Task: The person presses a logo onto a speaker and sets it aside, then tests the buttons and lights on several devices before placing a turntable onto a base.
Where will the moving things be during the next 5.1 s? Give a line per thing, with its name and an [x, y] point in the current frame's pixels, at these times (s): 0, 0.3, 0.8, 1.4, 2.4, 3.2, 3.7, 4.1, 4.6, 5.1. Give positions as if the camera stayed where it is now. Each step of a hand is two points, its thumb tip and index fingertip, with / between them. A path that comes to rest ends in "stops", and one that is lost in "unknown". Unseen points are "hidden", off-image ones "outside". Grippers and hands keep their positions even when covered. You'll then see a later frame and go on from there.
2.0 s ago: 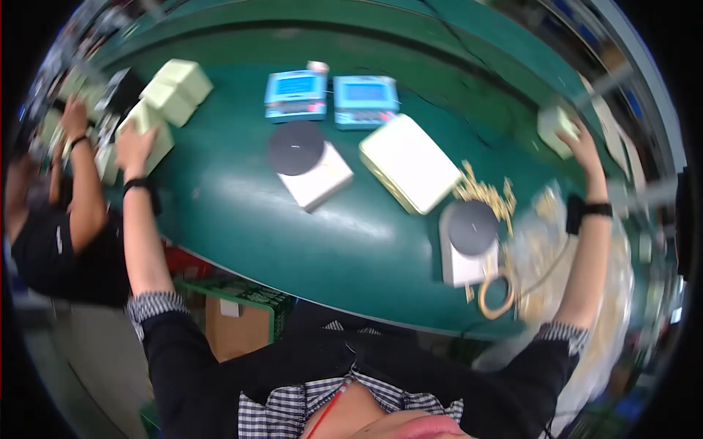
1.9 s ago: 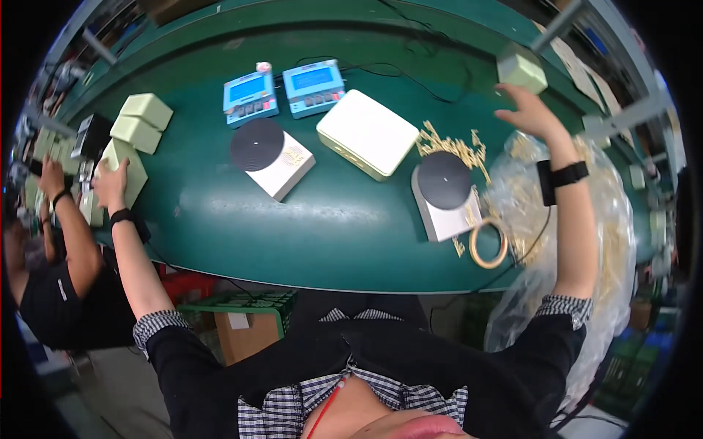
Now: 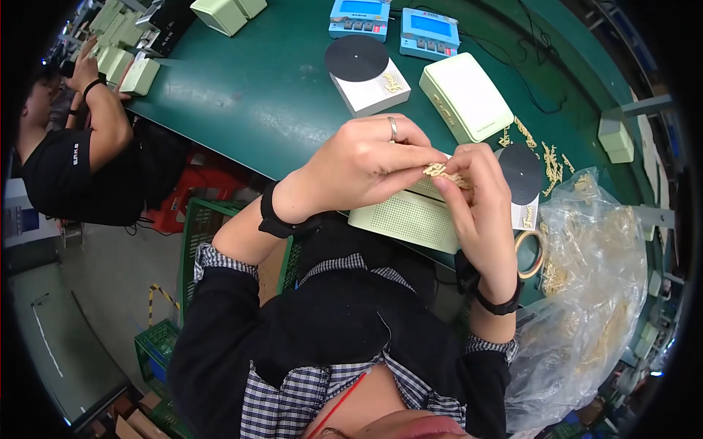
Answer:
pale green speaker: [431, 179] [431, 179] [399, 159] [412, 166] [417, 164] [415, 163] [415, 163] [415, 163] [408, 172] [414, 171]
gold script logo: [446, 176] [427, 168] [414, 165] [416, 171] [424, 168] hidden hidden [415, 170] stops
gold script logo: hidden hidden hidden hidden hidden [469, 205] [436, 197] [410, 219] [404, 220] [413, 221]
left hand: [418, 175]/[443, 158] [387, 140]/[405, 115] [385, 146]/[394, 119] [402, 161]/[409, 144] [411, 173]/[398, 151] [425, 230]/[432, 191] [423, 190]/[426, 181] [387, 158]/[391, 145] [385, 175]/[370, 121] [401, 215]/[361, 122]
right hand: [436, 177]/[448, 169] [434, 173]/[441, 163] [418, 175]/[422, 161] [426, 172]/[437, 145] [421, 168]/[430, 153] [454, 209]/[486, 134] [434, 213]/[445, 183] [413, 226]/[415, 216] [408, 227]/[405, 219] [433, 214]/[456, 176]

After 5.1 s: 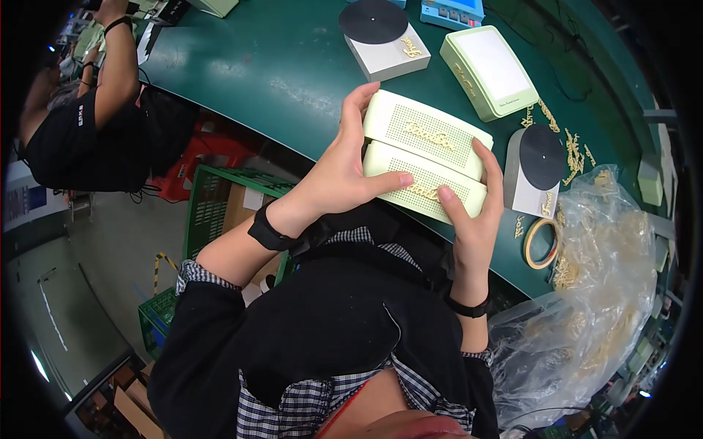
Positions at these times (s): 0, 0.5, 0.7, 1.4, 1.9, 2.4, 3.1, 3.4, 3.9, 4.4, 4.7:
pale green speaker: [428, 134] [438, 133] [434, 135] [405, 163] [307, 105] [314, 106] [314, 106] [318, 108] [320, 109] [313, 107] [312, 107]
pale green speaker: [424, 184] [432, 182] [428, 184] [412, 217] [446, 166] [431, 151] stops
gold script logo: [429, 136] [439, 135] [436, 137] [404, 165] hidden hidden hidden hidden hidden hidden hidden
gold script logo: [425, 191] [432, 190] [427, 189] [412, 219] [430, 197] hidden hidden hidden hidden hidden hidden
left hand: [412, 183]/[373, 83] [420, 186]/[384, 81] [417, 180]/[382, 87] [360, 196]/[403, 125] [287, 144]/[283, 110] [295, 140]/[323, 66] [292, 142]/[321, 67] [296, 141]/[324, 67] [297, 144]/[324, 70] [303, 148]/[327, 64] [318, 125]/[317, 56]
right hand: [447, 185]/[473, 146] [437, 187]/[479, 147] [445, 184]/[476, 143] [435, 240]/[452, 203] [447, 217]/[463, 199] [421, 196]/[461, 119] [420, 202]/[460, 122] [423, 203]/[461, 124] [422, 204]/[461, 125] [417, 203]/[459, 124] [415, 200]/[457, 128]

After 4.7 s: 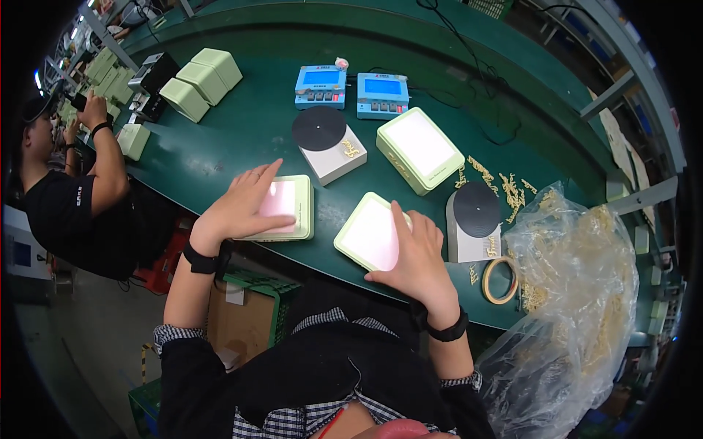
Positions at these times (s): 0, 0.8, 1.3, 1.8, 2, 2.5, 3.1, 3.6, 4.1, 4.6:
pale green speaker: [373, 234] [385, 244] stops
grey mini turntable with black disc: [328, 144] [328, 144] [329, 142] [329, 144] [331, 141] [298, 135] [178, 215] [157, 207] [210, 194] [388, 198]
grey mini turntable with black disc: [475, 221] [469, 214] [525, 266] [518, 282] [516, 279] [523, 298] [513, 289] [512, 287] [511, 285] [466, 253]
left hand: [284, 224]/[276, 164] [301, 232]/[305, 176] [343, 142]/[296, 117] [350, 157]/[303, 104] [341, 167]/[305, 108] [292, 176]/[262, 94] [172, 283]/[187, 201] [153, 273]/[166, 171] [247, 245]/[149, 185] [375, 234]/[357, 169]
right hand: [373, 274]/[396, 207] [456, 220]/[499, 194] [554, 280]/[535, 235] [541, 310]/[535, 266] [535, 307]/[532, 264] [524, 334]/[529, 288] [517, 324]/[520, 277] unknown

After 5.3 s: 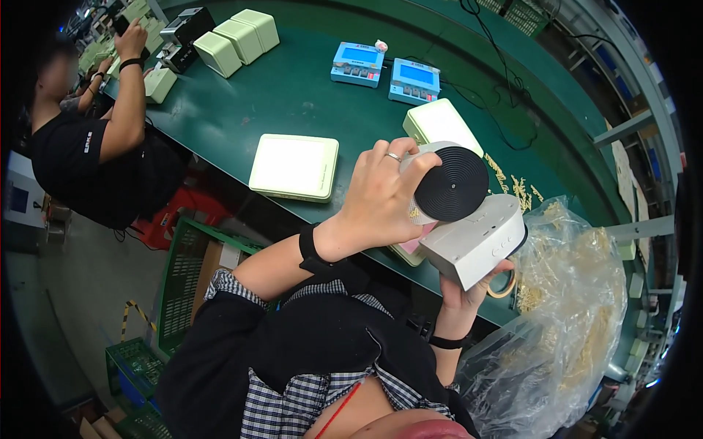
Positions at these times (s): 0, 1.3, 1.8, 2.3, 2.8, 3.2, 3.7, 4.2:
pale green speaker: [293, 168] [293, 168] [293, 168] [293, 168] [293, 168] [305, 170] [338, 142] [342, 145]
grey mini turntable with black disc: [442, 184] [476, 210] [479, 212] [489, 221] [564, 161] [566, 150] stops
grey mini turntable with black disc: [475, 241] [481, 257] [498, 258] [476, 203] [553, 183] [561, 159] [580, 158] [580, 158]
left hand: [423, 215]/[436, 159] [457, 298]/[483, 224] [469, 256]/[477, 255] [478, 276]/[486, 279] [354, 209]/[377, 158] [316, 211]/[327, 155] [349, 192]/[371, 147] [313, 222]/[316, 176]
right hand: [507, 265]/[484, 221] [490, 279]/[476, 237] [523, 279]/[491, 228] [519, 257]/[498, 232] [584, 163]/[575, 155] [572, 135]/[586, 137] [440, 138]/[454, 98] [430, 153]/[444, 115]

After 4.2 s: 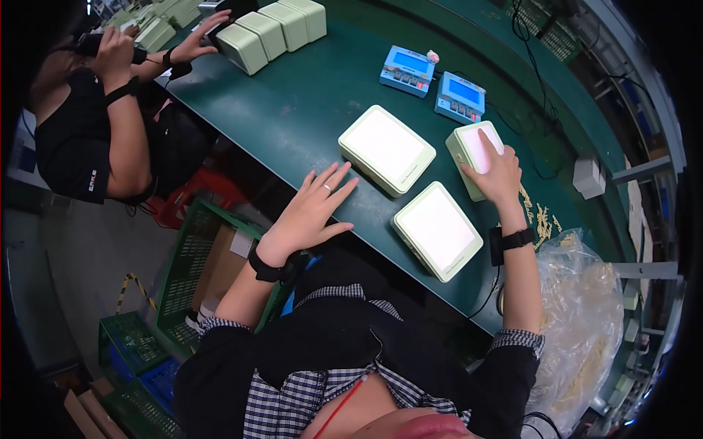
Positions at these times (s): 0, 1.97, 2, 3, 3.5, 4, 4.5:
pale green speaker: [436, 230] [454, 258] [450, 258] [509, 256] [508, 270] [480, 268] [474, 276]
pale green speaker: [242, 49] [242, 49] [242, 49] [242, 49] [235, 51] [213, 67] [234, 87]
pale green speaker: [264, 36] [264, 36] [264, 36] [264, 36] [257, 36] [237, 59] [261, 88]
left hand: [347, 225]/[357, 180] [434, 257]/[466, 286] [430, 260]/[463, 289] [276, 74]/[248, 49] [270, 21]/[228, 27] [240, 52]/[218, 34] [247, 94]/[234, 56]
right hand: [466, 170]/[483, 134] [476, 284]/[446, 236] [473, 281]/[441, 234] [522, 241]/[494, 228] [528, 278]/[502, 242] [503, 312]/[484, 272] [484, 323]/[480, 268]

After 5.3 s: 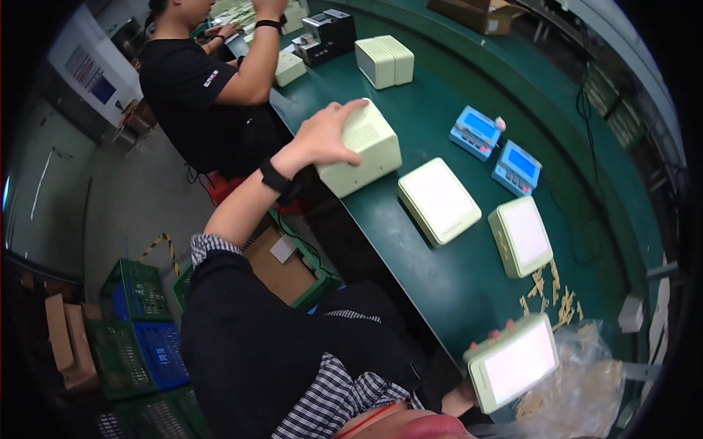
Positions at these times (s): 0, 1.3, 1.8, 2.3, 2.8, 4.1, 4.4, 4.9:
pale green speaker: [513, 362] [500, 424] [500, 424] [581, 362] [614, 255] [609, 260] stops
pale green speaker: [345, 160] [465, 289] stops
pale green speaker: [372, 138] [478, 259] stops
gold script logo: hidden hidden hidden [562, 283] [391, 177] [506, 291] [495, 269] [484, 259]
left hand: [353, 159]/[361, 101] [524, 304]/[528, 300] [526, 312]/[529, 312] [559, 270]/[566, 269] [375, 178]/[380, 175] [459, 306]/[466, 303] [443, 270]/[448, 260] [437, 264]/[443, 253]
right hand: [531, 362]/[513, 323] outside/[527, 404] outside/[525, 408] [585, 395]/[596, 361] [625, 248]/[621, 248] [510, 291]/[524, 277] [490, 268]/[495, 251] [488, 265]/[490, 253]

